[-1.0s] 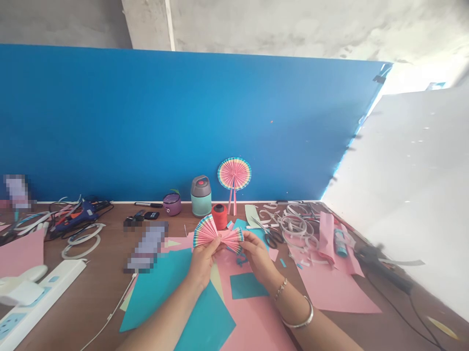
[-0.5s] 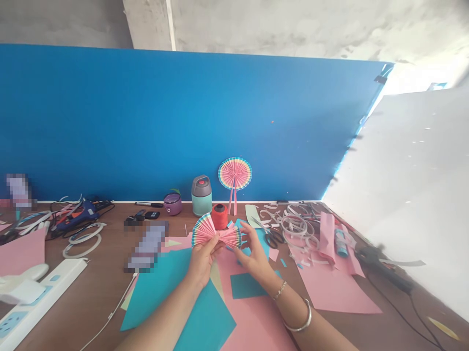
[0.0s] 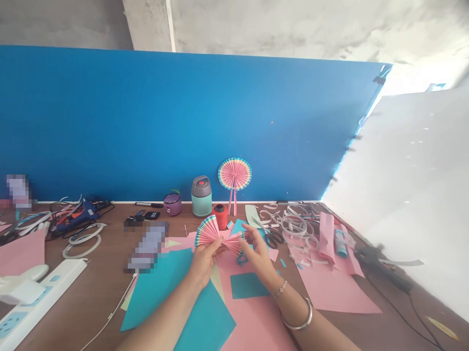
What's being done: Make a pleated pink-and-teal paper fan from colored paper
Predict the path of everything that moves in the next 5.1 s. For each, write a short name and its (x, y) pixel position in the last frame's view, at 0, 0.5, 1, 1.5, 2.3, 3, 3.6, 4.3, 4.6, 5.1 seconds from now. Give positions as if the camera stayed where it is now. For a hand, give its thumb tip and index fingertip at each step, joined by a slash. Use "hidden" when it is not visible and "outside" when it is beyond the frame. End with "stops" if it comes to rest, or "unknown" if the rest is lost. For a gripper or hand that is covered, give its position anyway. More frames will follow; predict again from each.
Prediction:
pleated pink-and-teal paper piece: (220, 240) (226, 246) (230, 251) (223, 241) (223, 241) (217, 248) (209, 249) (215, 256) stops
left hand: (223, 238)/(225, 239) (231, 243)/(231, 248) (235, 249)/(235, 246) (226, 241)/(226, 247) (227, 241)/(228, 245) (217, 240)/(223, 234) (211, 230)/(218, 231) (220, 236)/(227, 240) stops
right hand: (241, 239)/(241, 229) (248, 232)/(247, 239) (247, 232)/(246, 238) (250, 230)/(245, 228) (235, 247)/(230, 244) (227, 260)/(227, 261) (263, 223)/(256, 228) (281, 236)/(279, 233) (283, 236)/(283, 235) (280, 238)/(276, 234)

